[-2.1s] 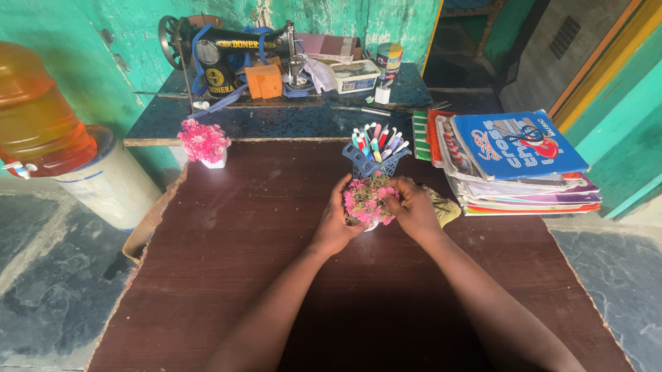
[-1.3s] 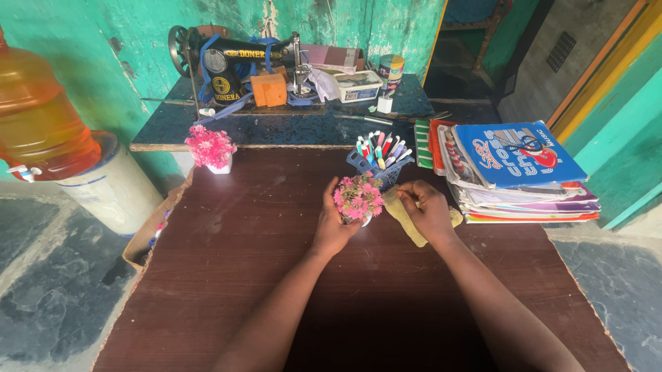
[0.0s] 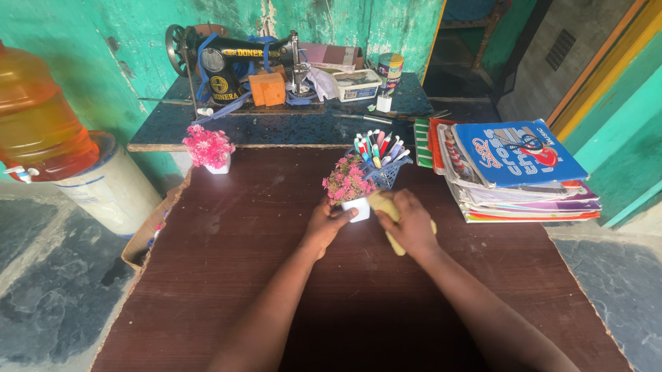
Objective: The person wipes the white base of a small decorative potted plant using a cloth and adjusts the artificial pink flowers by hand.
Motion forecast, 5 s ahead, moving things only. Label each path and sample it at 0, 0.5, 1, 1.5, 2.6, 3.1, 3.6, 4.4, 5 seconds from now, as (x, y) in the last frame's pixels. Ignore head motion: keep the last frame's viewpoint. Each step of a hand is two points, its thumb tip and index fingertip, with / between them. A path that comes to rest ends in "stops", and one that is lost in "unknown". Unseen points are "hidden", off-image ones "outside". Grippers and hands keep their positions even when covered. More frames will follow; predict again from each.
left hand: (356, 212)/(346, 195) (357, 212)/(350, 197) (360, 215)/(348, 195) (351, 211)/(349, 203) (362, 220)/(359, 211) (363, 216)/(362, 213) (358, 213)/(357, 209) stops
right hand: (379, 214)/(386, 197) (366, 226)/(364, 207) (365, 225)/(362, 205) (358, 234)/(361, 194) (366, 230)/(377, 192) (352, 240)/(376, 193) (364, 221)/(379, 191) (358, 234)/(375, 199) (352, 241)/(375, 197)

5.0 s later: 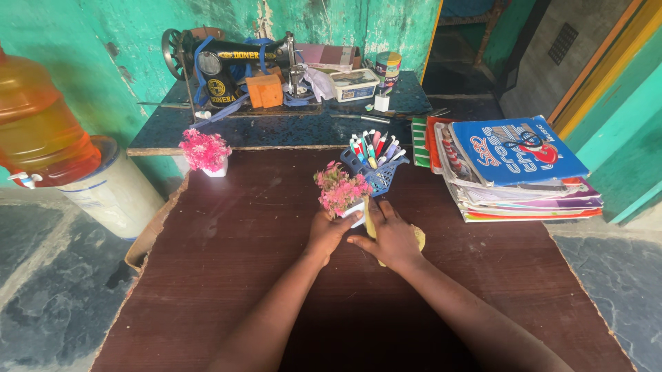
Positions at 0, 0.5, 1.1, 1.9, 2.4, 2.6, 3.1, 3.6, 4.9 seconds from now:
right hand: (350, 242)/(373, 197) (365, 225)/(380, 188) (359, 236)/(373, 195) (351, 245)/(374, 196) (366, 228)/(380, 190) (365, 224)/(380, 191) (358, 232)/(374, 195) (352, 239)/(373, 192) (349, 244)/(361, 196)

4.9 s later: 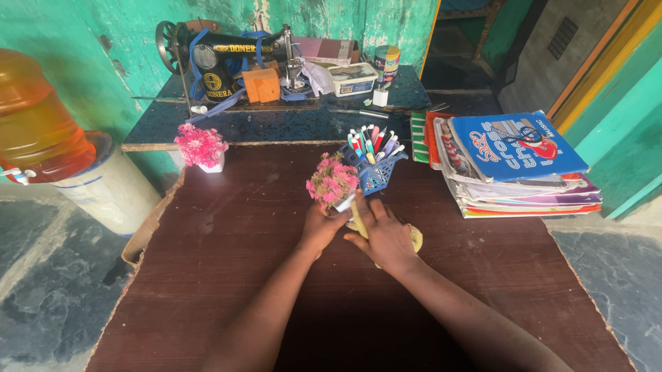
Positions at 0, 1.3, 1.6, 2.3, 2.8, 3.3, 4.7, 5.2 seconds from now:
small white pot with pink and green artificial flowers: (333, 184) (350, 185) (339, 179) (350, 189) (354, 190) (357, 193) (343, 189) (343, 191)
yellow cloth: (384, 231) (396, 227) (387, 228) (394, 228) (397, 228) (401, 233) (390, 235) (389, 236)
left hand: (352, 211)/(349, 198) (356, 215)/(356, 207) (356, 206)/(348, 204) (361, 218)/(353, 210) (359, 215)/(358, 217) (358, 216)/(358, 207) (358, 213)/(354, 201) (363, 212)/(355, 195)
right hand: (347, 241)/(360, 192) (361, 222)/(378, 190) (358, 230)/(368, 189) (357, 230)/(375, 192) (359, 228)/(377, 199) (376, 208)/(374, 204) (347, 245)/(371, 203) (346, 243)/(372, 200)

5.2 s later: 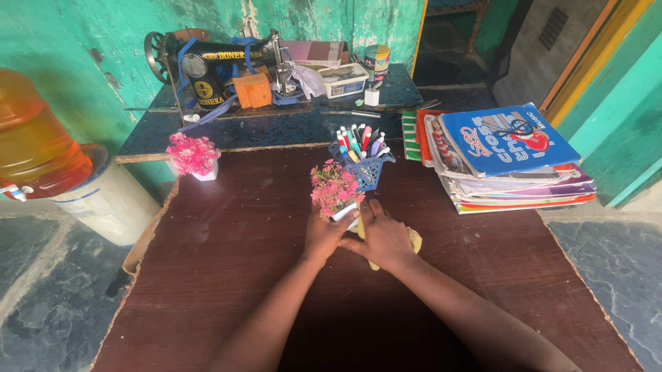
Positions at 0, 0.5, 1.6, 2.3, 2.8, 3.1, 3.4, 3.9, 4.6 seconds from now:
small white pot with pink and green artificial flowers: (336, 193) (341, 193) (346, 201) (346, 194) (337, 199) (345, 206) (329, 198) stops
yellow cloth: (385, 237) (392, 232) (397, 231) (396, 228) (392, 232) (396, 235) (384, 237) stops
left hand: (357, 213)/(348, 197) (346, 216)/(341, 218) (358, 225)/(355, 215) (359, 217)/(351, 207) (356, 219)/(353, 210) (361, 228)/(358, 210) (352, 219)/(348, 209) (353, 223)/(348, 201) (355, 219)/(348, 213)
right hand: (341, 245)/(366, 201) (353, 230)/(367, 194) (355, 239)/(373, 196) (358, 225)/(377, 193) (353, 234)/(366, 195) (354, 239)/(372, 208) (348, 249)/(360, 198) stops

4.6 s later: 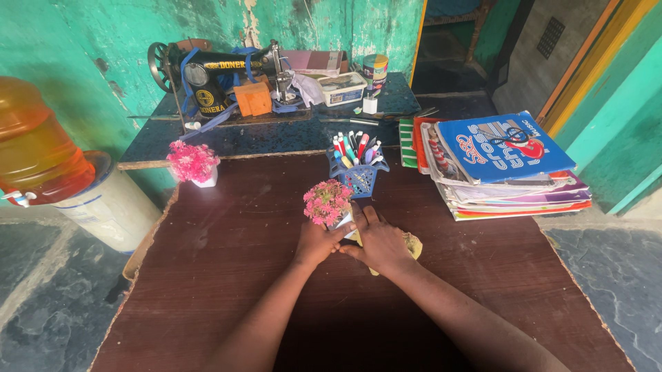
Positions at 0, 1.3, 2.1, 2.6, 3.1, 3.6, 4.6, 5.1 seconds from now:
small white pot with pink and green artificial flowers: (329, 207) (340, 209) (330, 197) (330, 195) (328, 195) (328, 195) (313, 189) (296, 192)
left hand: (353, 225)/(346, 219) (356, 231)/(354, 230) (340, 213)/(351, 222) (332, 210)/(350, 221) (333, 211)/(349, 215) (338, 211)/(352, 213) (342, 215)/(344, 210) (324, 208)/(313, 192)
right hand: (343, 251)/(357, 202) (349, 246)/(368, 193) (342, 253)/(358, 196) (338, 252)/(355, 196) (335, 250)/(351, 193) (336, 249)/(354, 195) (336, 245)/(347, 199) (342, 244)/(343, 205)

